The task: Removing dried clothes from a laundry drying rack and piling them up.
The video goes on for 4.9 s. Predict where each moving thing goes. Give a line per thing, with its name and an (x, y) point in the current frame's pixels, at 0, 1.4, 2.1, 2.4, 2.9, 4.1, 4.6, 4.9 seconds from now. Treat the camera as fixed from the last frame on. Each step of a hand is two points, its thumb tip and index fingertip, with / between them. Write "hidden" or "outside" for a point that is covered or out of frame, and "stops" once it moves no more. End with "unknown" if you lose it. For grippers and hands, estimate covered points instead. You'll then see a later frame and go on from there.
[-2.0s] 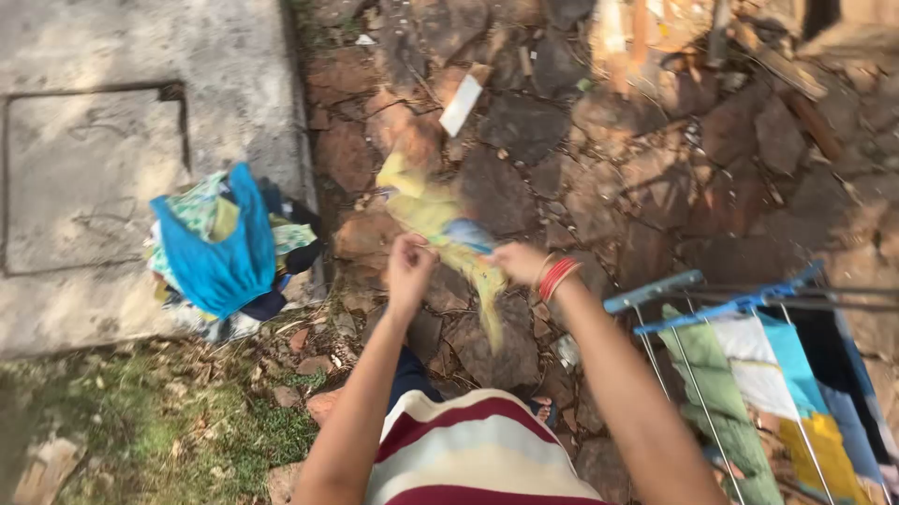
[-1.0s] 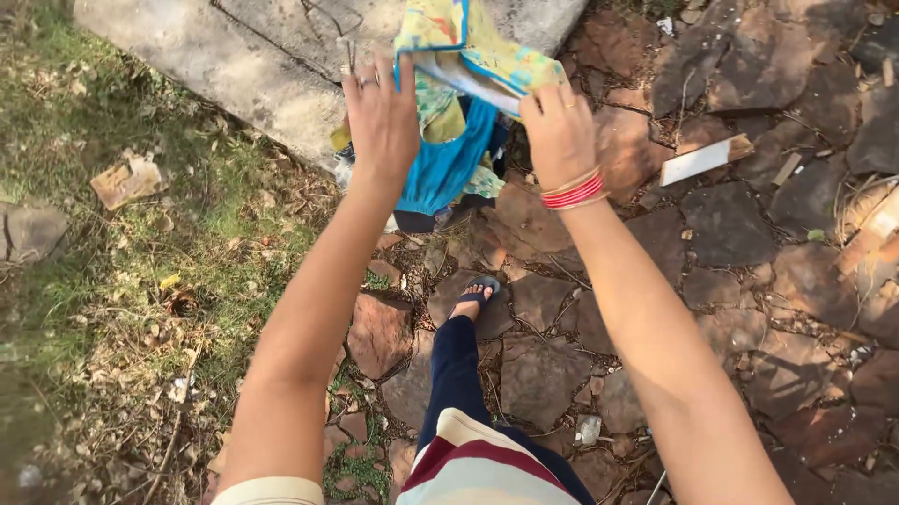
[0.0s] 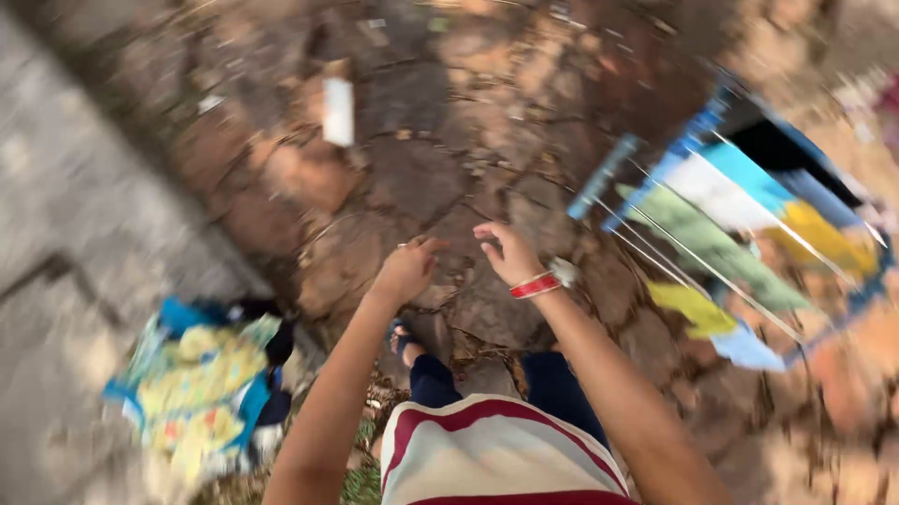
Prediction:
light green patterned baby pants: (751, 276) hidden (662, 302) (625, 228) (503, 342) (173, 349) (146, 391) (146, 391)
left hand: (432, 261)/(444, 242) (685, 303)/(684, 300) (664, 289)/(649, 278) (602, 201)/(608, 176) (475, 296)/(461, 253) (110, 425)/(119, 421) (206, 414)/(196, 416) (292, 298)/(272, 282)
right hand: (482, 246)/(476, 231) (745, 282)/(744, 279) (710, 333)/(748, 316) (652, 224)/(671, 225) (470, 286)/(465, 280) (208, 368)/(167, 351) (225, 373)/(193, 355) (320, 292)/(303, 264)

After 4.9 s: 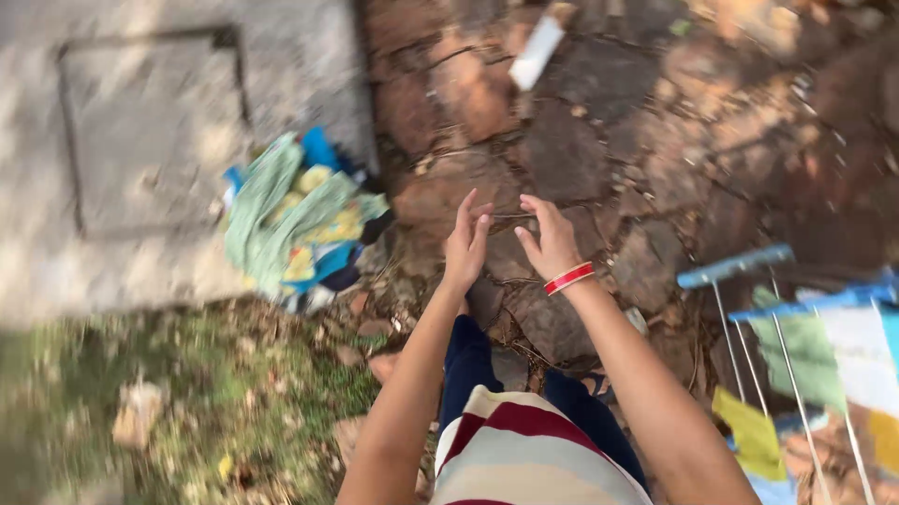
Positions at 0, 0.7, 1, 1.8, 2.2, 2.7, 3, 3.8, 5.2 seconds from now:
light green patterned baby shirt: (798, 353) (798, 353) (798, 353) (842, 380) (765, 370) (736, 284) (704, 313) (679, 296) (665, 290)
left hand: (485, 216)/(472, 190) (770, 398)/(781, 391) (804, 396)/(817, 391) (793, 382)/(803, 358) (769, 315)/(776, 304) (744, 295)/(742, 268) (719, 278)/(710, 273) (655, 274)/(649, 263) (661, 295)/(654, 266)
right hand: (519, 227)/(525, 195) (785, 438)/(810, 435) (755, 398)/(767, 396) (859, 393)/(834, 381) (836, 403)/(856, 380) (741, 299)/(743, 295) (793, 298)/(772, 292) (704, 303)/(715, 297) (683, 293)/(705, 276)

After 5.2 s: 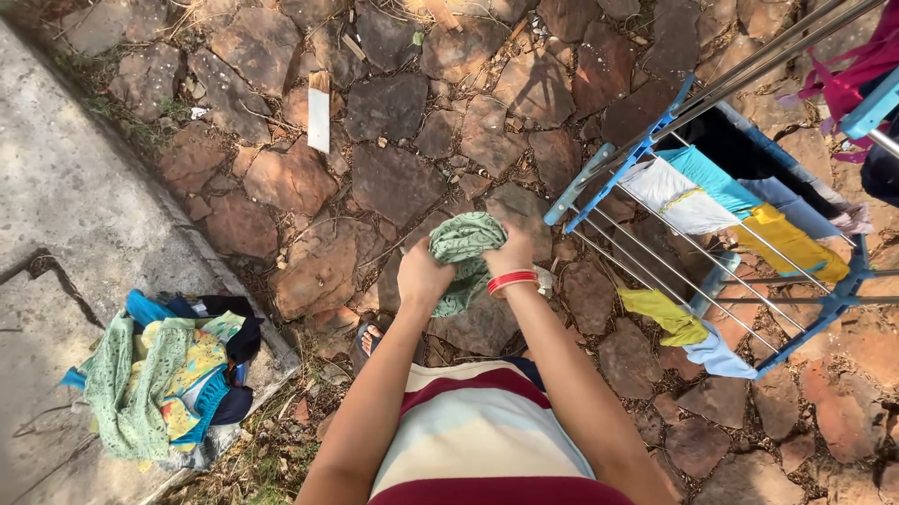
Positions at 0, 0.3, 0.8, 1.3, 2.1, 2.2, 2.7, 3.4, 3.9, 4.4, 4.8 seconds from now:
light green patterned baby shirt: (464, 255) (451, 258) (441, 260) (474, 265) (465, 285) (461, 279) (459, 233) (539, 244) (521, 226) (486, 237) (463, 211)
left hand: (450, 263)/(437, 243) (437, 256)/(425, 241) (422, 261)/(410, 242) (468, 277)/(454, 244) (449, 243)/(482, 241) (448, 236)/(479, 227) (392, 257)/(392, 243) (498, 237)/(516, 256) (456, 208)/(455, 201) (474, 212)/(486, 197) (426, 195)/(418, 172)
right hand: (483, 248)/(491, 225) (469, 244)/(473, 233) (456, 247)/(459, 242) (498, 233)/(500, 233) (474, 233)/(487, 204) (491, 234)/(487, 228) (620, 162)/(600, 180) (542, 181)/(529, 191) (673, 187)/(657, 199) (512, 228)/(557, 219) (548, 247)/(549, 235)

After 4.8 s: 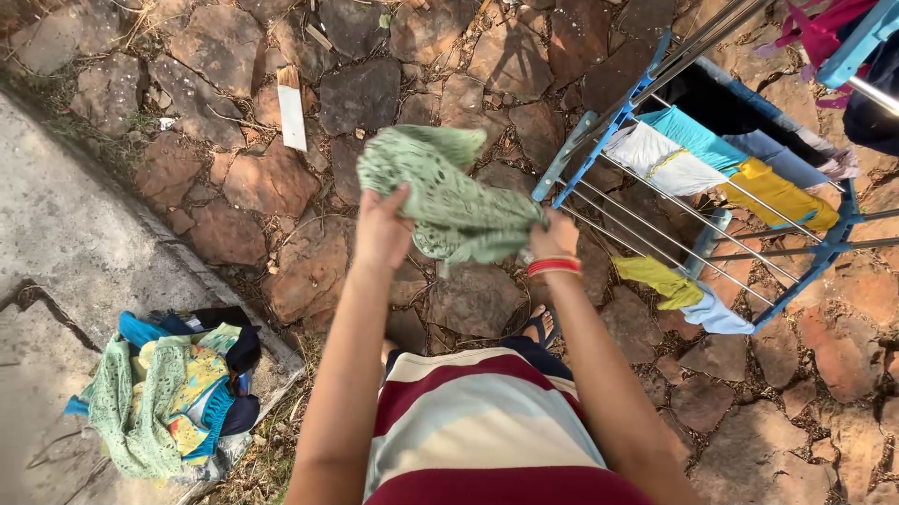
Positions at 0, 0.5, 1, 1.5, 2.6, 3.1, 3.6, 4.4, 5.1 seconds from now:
light green patterned baby shirt: (447, 196) (493, 202) (504, 205) (515, 218) (512, 241) (445, 243) (438, 255) (333, 305) (16, 382)
left hand: (406, 185)/(395, 162) (456, 210)/(440, 169) (474, 207)/(455, 158) (475, 217)/(481, 207) (545, 283)/(531, 282) (437, 231)/(429, 231) (358, 213)/(369, 225) (236, 319)/(240, 326) outside
right hand: (537, 225)/(537, 212) (570, 165)/(531, 157) (542, 195)/(538, 186) (542, 208)/(549, 210) (469, 242)/(456, 253) (468, 280)/(469, 282) (575, 261)/(555, 269) (340, 311)/(340, 300) (10, 374)/(6, 377)

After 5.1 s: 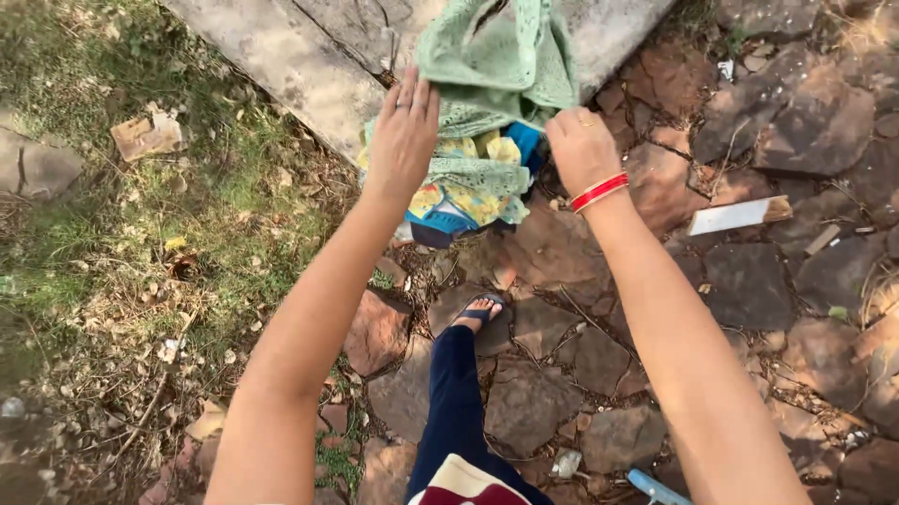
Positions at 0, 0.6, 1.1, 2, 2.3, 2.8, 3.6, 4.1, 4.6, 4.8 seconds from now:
light green patterned baby shirt: (497, 56) (465, 160) stops
mustard yellow baby pants: outside outside outside outside outside outside outside outside outside (575, 485)
left hand: (422, 123)/(430, 81) (483, 319)/(505, 285) outside outside outside outside outside outside outside (613, 482)/(626, 465)
right hand: (555, 137)/(553, 132) (573, 321)/(563, 295) outside outside outside outside outside outside outside outside

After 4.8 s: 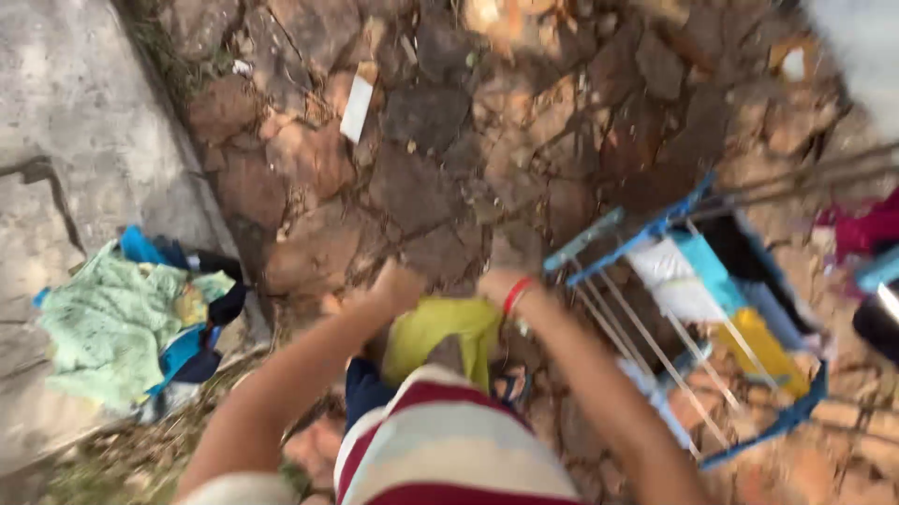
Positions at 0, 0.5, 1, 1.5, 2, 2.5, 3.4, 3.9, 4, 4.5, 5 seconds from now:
mustard yellow baby pants: (442, 334) (294, 239) (69, 268) (124, 330) (124, 330) hidden hidden hidden hidden hidden hidden
pale blue baby garment: (655, 400) (655, 400) (655, 400) (655, 400) (655, 400) (655, 400) (660, 427) (628, 383) (610, 366) (597, 308) (518, 345)
left hand: (413, 306)/(411, 289) (197, 247)/(186, 223) (18, 348)/(7, 339) (242, 361)/(243, 347) (455, 274)/(476, 263) (617, 392)/(622, 384) (660, 413)/(642, 416) (646, 378)/(644, 379) (623, 350)/(622, 353) (585, 275)/(583, 259) (532, 299)/(531, 283)
right hand: (497, 304)/(488, 302) (301, 208)/(291, 209) (112, 272)/(89, 269) (283, 307)/(273, 298) (521, 293)/(524, 283) (648, 452)/(656, 445) (675, 457)/(705, 458) (667, 397)/(686, 385) (649, 380)/(666, 369) (647, 344)/(655, 332) (571, 346)/(587, 354)

